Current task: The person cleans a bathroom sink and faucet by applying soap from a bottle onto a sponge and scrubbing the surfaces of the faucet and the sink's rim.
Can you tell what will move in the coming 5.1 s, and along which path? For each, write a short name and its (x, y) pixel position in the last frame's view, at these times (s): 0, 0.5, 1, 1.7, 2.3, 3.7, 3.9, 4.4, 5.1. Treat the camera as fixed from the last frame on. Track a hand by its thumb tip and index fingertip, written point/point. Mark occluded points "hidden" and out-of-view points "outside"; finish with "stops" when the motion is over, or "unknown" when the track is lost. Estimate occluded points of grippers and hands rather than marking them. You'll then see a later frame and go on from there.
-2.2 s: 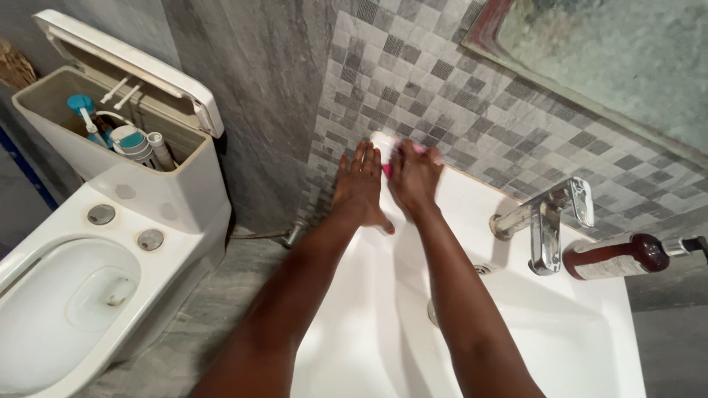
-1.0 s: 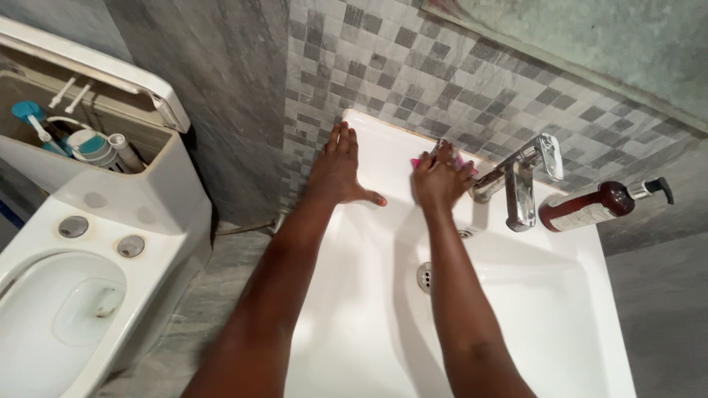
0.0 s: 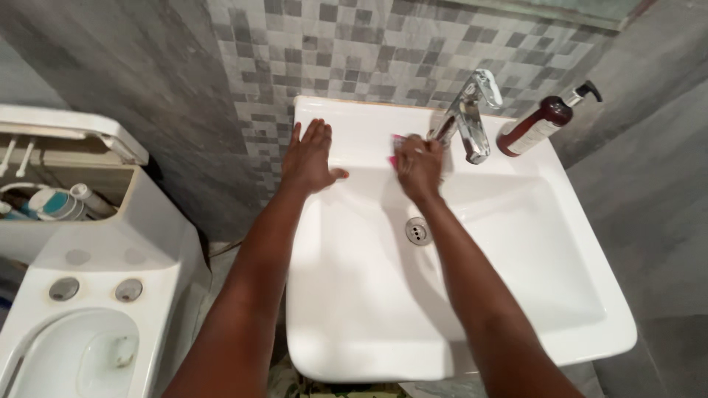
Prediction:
pink sponge: (403, 150) (507, 193) (581, 161) (580, 129) (578, 121) (588, 149) (559, 171) (470, 203) (452, 187)
chrome faucet lever: (487, 87) (487, 87) (487, 87) (487, 87) (487, 87) (487, 87) (487, 87) (487, 87) (464, 75)
left hand: (345, 178)/(325, 127) (366, 136)/(350, 103) (565, 114)/(609, 79) (543, 103)/(569, 73) (548, 98)/(551, 96) (555, 109)/(591, 78) (546, 135)/(567, 113) (464, 140)/(484, 120) (494, 98)/(514, 73)
right hand: (393, 150)/(399, 159) (531, 181)/(506, 172) (663, 151)/(586, 138) (647, 126)/(580, 112) (641, 119)/(576, 102) (654, 138)/(589, 128) (580, 163)/(557, 152) (466, 198)/(467, 198) (463, 171)/(446, 169)

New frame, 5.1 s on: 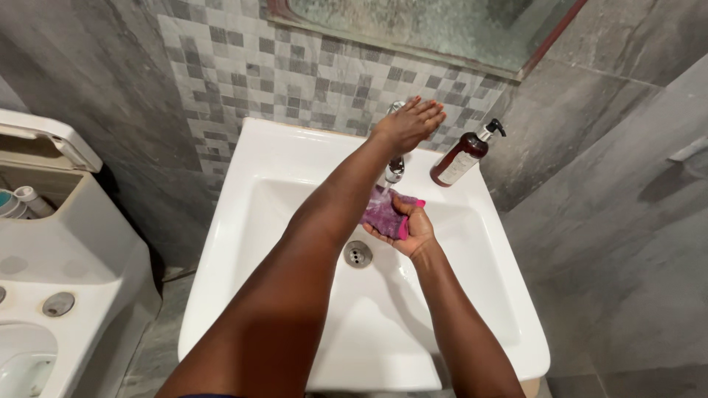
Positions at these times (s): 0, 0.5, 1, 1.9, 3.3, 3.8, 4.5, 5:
pink sponge: (388, 213) (379, 246) (342, 147) (284, 133) (269, 119) (306, 132) (277, 150) (261, 164)
left hand: (428, 131)/(445, 110) (424, 144)/(423, 141) (281, 195)/(274, 152) (270, 194)/(225, 137) (278, 194)/(244, 134) (282, 194)/(254, 137) (279, 189)/(244, 132) (271, 209)/(232, 161)
right hand: (397, 198)/(384, 196) (383, 232)/(375, 232) (339, 152)/(340, 131) (271, 149)/(270, 132) (257, 139)/(255, 124) (289, 145)/(294, 126) (273, 155)/(275, 145) (261, 176)/(262, 172)

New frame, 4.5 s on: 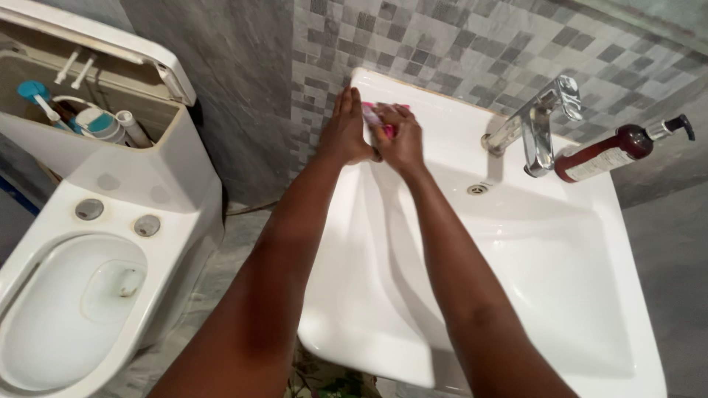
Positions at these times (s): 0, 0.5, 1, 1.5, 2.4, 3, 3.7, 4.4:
pink sponge: (382, 117) (361, 130) (362, 127) (410, 128) (361, 97) (352, 83) (345, 122) (364, 154)
left hand: (377, 161)/(351, 91) (368, 183)/(334, 123) (373, 181)/(331, 117) (367, 181)/(332, 119) (365, 179)/(326, 132) (361, 172)/(323, 128) (353, 144)/(341, 134) (368, 206)/(323, 148)
right hand: (377, 123)/(380, 112) (359, 143)/(360, 139) (366, 144)/(358, 130) (397, 129)/(397, 122) (355, 98)/(350, 99) (340, 92)/(340, 80) (347, 127)/(344, 121) (360, 156)/(358, 153)

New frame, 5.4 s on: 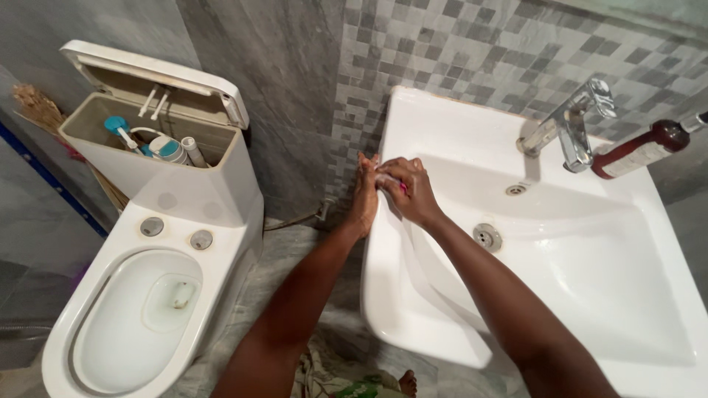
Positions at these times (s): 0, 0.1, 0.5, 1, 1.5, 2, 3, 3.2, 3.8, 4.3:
pink sponge: (393, 181) (386, 164) (389, 180) (398, 177) (398, 163) (391, 173) (384, 178) (373, 208) (387, 256) (386, 246)
left hand: (363, 162)/(362, 153) (358, 161)/(360, 150) (352, 162)/(364, 150) (357, 176)/(371, 160) (365, 191)/(370, 175) (338, 199)/(371, 183) (381, 217)/(368, 193) (370, 217)/(353, 195) (364, 221)/(347, 182) (365, 209)/(350, 180)
right hand: (386, 181)/(380, 178) (392, 166)/(382, 167) (391, 181)/(383, 178) (400, 180)/(390, 175) (398, 165)/(391, 160) (396, 176)/(385, 176) (388, 181)/(378, 182) (373, 212)/(367, 210) (375, 261)/(368, 256) (374, 241)/(369, 239)

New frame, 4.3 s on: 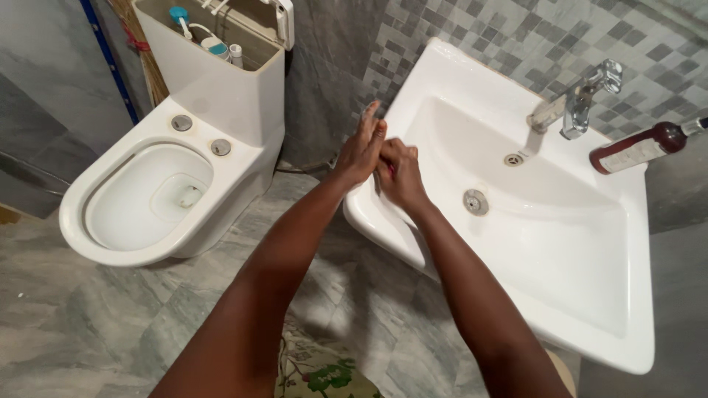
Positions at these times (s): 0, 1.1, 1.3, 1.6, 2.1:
pink sponge: (391, 168) (361, 196) (389, 199) (367, 209) (378, 213)
left hand: (382, 122)/(375, 103) (367, 146)/(384, 150) (360, 150)/(382, 148) (358, 151)/(377, 144) (354, 149)/(368, 150)
right hand: (381, 161)/(377, 158) (359, 199)/(355, 197) (380, 200)/(375, 204) (365, 209)/(358, 205) (376, 211)/(369, 211)

